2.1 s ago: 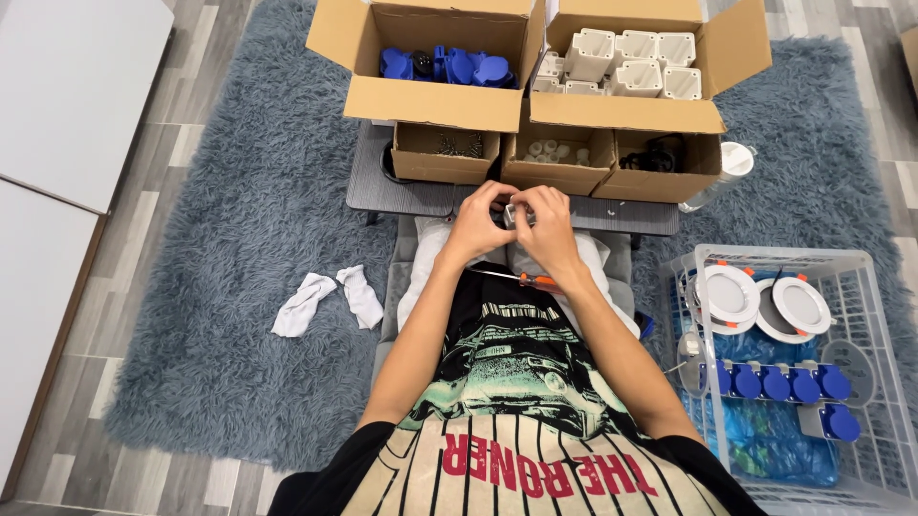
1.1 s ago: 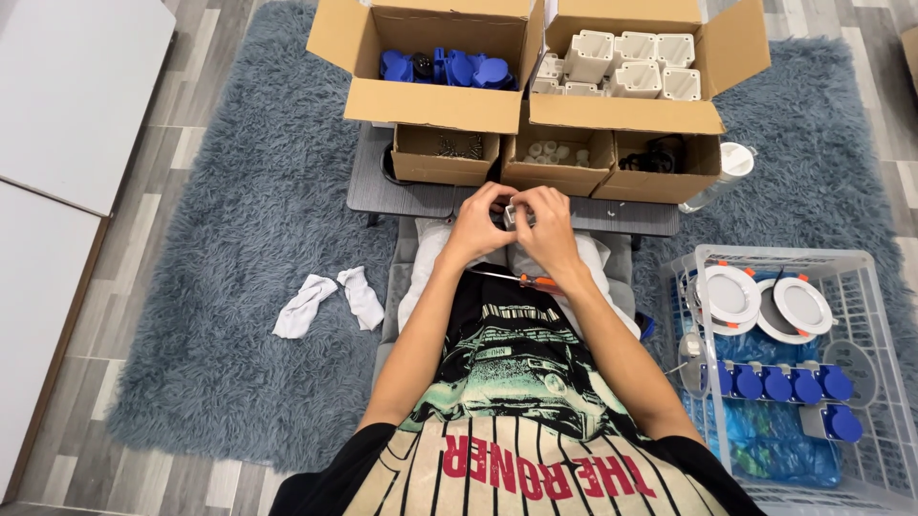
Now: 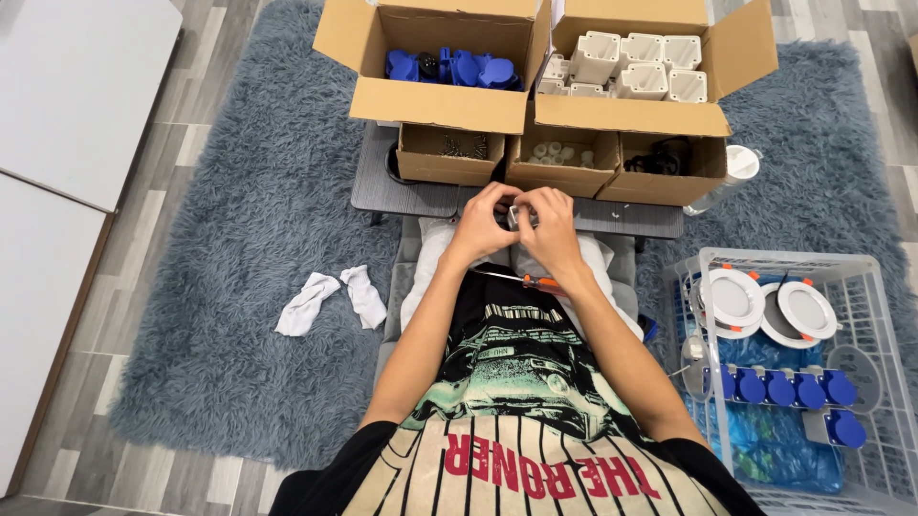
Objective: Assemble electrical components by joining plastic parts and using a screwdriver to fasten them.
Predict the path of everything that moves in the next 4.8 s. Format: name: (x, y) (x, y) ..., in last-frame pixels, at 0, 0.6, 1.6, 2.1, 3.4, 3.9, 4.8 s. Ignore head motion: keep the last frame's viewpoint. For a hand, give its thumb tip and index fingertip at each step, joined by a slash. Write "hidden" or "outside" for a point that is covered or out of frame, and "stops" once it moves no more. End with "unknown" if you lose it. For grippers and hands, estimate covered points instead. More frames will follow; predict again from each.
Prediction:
white plastic socket housing: (519, 216) (518, 215) (519, 216) (518, 215) (527, 219) (531, 209) (539, 212)
right hand: (520, 207)/(515, 205) (520, 207)/(515, 205) (522, 206)/(517, 203) (523, 205)/(518, 203) (523, 206)/(516, 196) (577, 185)/(579, 173) (573, 187)/(575, 181)

